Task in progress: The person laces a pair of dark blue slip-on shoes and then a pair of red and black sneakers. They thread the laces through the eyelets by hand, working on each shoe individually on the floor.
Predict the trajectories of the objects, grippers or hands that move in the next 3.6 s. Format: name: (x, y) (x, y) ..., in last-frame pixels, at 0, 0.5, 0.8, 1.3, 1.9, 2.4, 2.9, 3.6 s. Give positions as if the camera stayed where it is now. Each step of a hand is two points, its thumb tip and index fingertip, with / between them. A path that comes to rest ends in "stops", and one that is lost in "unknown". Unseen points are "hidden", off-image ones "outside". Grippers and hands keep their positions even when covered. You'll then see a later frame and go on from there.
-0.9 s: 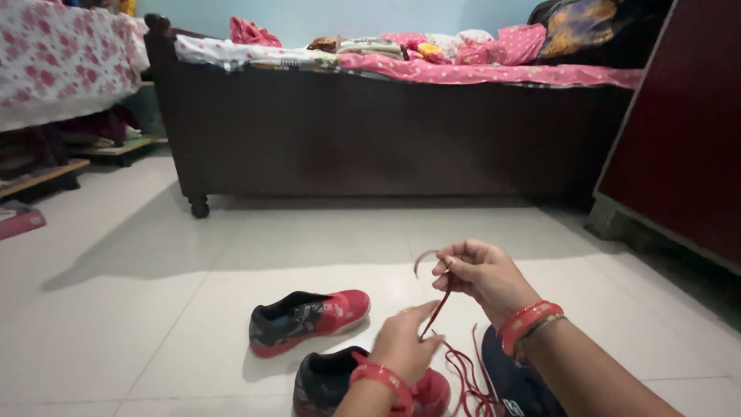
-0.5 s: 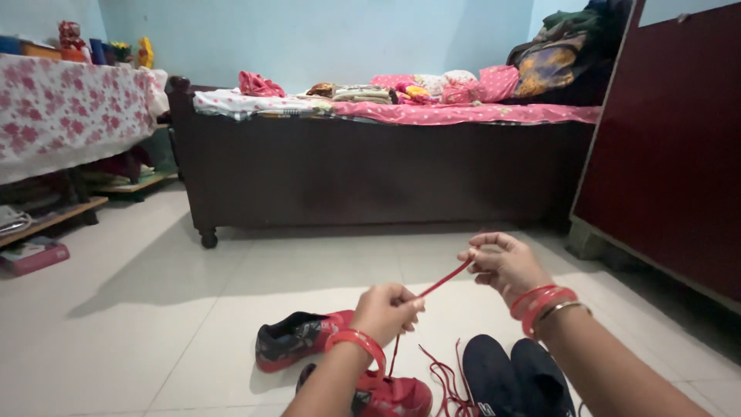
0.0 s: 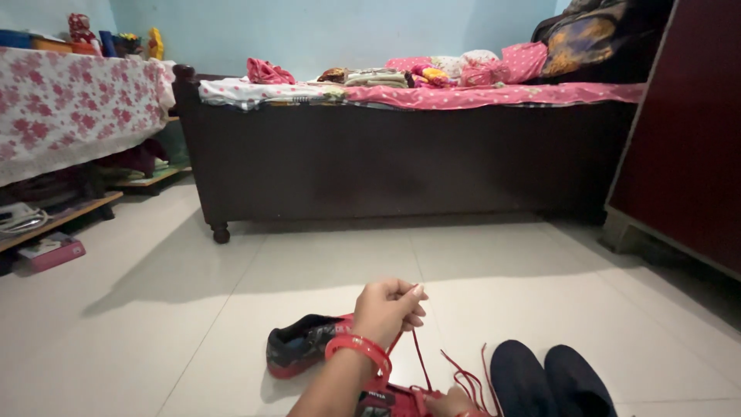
red and black sneaker: (384, 404) (384, 404) (387, 408) (393, 414) outside outside outside (357, 401)
red shoelace: (418, 350) (436, 356) (453, 310) (453, 272) (482, 311) outside outside (432, 361)
left hand: (419, 289)/(423, 300) (417, 269)/(423, 277) (444, 233)/(448, 245) (476, 188)/(484, 200) (405, 367)/(393, 356) outside (393, 408)/(376, 404) (353, 370)/(327, 367)
right hand: (417, 389)/(419, 390) (442, 309)/(438, 318) (473, 251)/(466, 263) (457, 247)/(458, 231) (481, 333)/(484, 313) outside outside/(440, 416) (447, 361)/(448, 359)

